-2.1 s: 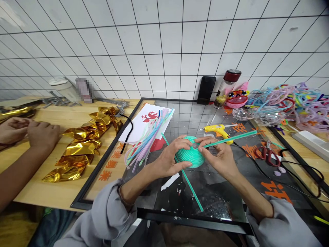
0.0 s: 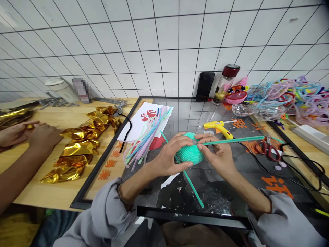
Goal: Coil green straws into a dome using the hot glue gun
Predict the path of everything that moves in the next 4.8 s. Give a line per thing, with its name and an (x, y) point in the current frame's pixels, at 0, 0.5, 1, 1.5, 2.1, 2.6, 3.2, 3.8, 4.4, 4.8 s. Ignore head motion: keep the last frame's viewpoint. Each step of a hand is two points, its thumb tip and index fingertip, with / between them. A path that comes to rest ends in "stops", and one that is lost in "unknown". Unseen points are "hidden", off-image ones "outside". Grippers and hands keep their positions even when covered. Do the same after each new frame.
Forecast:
left hand: (193, 166)/(195, 147) (191, 162)/(195, 149) (191, 160)/(195, 148) (194, 164)/(195, 148) (192, 165)/(190, 147) (189, 160)/(189, 144) (189, 161)/(189, 144) (193, 172)/(187, 142) (192, 161)/(192, 144) (189, 160)/(189, 139)
right hand: (198, 145)/(198, 146) (198, 144)/(198, 146) (200, 144)/(199, 146) (197, 147)/(198, 144) (192, 156)/(194, 133) (190, 158)/(190, 137) (189, 160)/(192, 132) (200, 153)/(201, 158) (192, 151)/(188, 155) (201, 172)/(197, 176)

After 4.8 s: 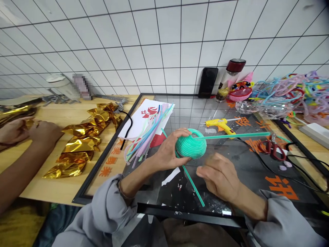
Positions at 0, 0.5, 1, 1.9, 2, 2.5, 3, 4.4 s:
left hand: (191, 158)/(190, 137) (189, 158)/(189, 133) (189, 158)/(189, 130) (190, 160)/(196, 140) (191, 161)/(196, 141) (187, 156)/(189, 132) (185, 156)/(192, 131) (198, 154)/(194, 128)
right hand: (203, 170)/(198, 175) (195, 172)/(192, 174) (198, 149)/(196, 133) (194, 142)/(191, 148) (193, 143)/(192, 148) (202, 160)/(203, 171) (193, 154)/(196, 131) (205, 141)/(205, 131)

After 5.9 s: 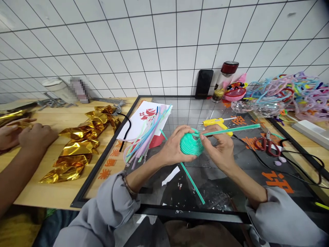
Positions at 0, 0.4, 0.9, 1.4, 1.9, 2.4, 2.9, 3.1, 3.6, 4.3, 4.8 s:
yellow hot glue gun: (217, 123) (217, 123) (217, 123) (217, 123) (222, 115) (218, 121) stops
left hand: (195, 158)/(195, 133) (195, 158)/(195, 133) (193, 156)/(190, 132) (192, 151)/(185, 128) (190, 152)/(184, 128) (190, 155)/(186, 129) (190, 156)/(187, 130) stops
right hand: (202, 135)/(200, 140) (200, 138)/(197, 141) (209, 131)/(206, 126) (214, 127)/(224, 125) (219, 123)/(225, 118) (216, 128)/(221, 126) (214, 129)/(218, 125) (215, 129)/(217, 125) (215, 130)/(219, 125) stops

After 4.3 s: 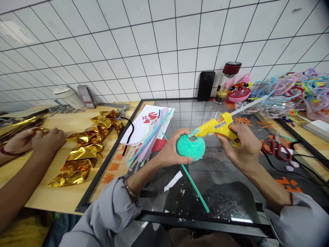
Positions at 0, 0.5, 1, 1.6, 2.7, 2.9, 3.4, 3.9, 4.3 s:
right hand: (219, 135)/(222, 130) (218, 134)/(223, 129) (219, 135)/(223, 131) (220, 135)/(224, 131) (218, 130)/(226, 128) (203, 141)/(203, 121) (200, 139)/(201, 144) (200, 142)/(198, 145) (199, 144)/(197, 148)

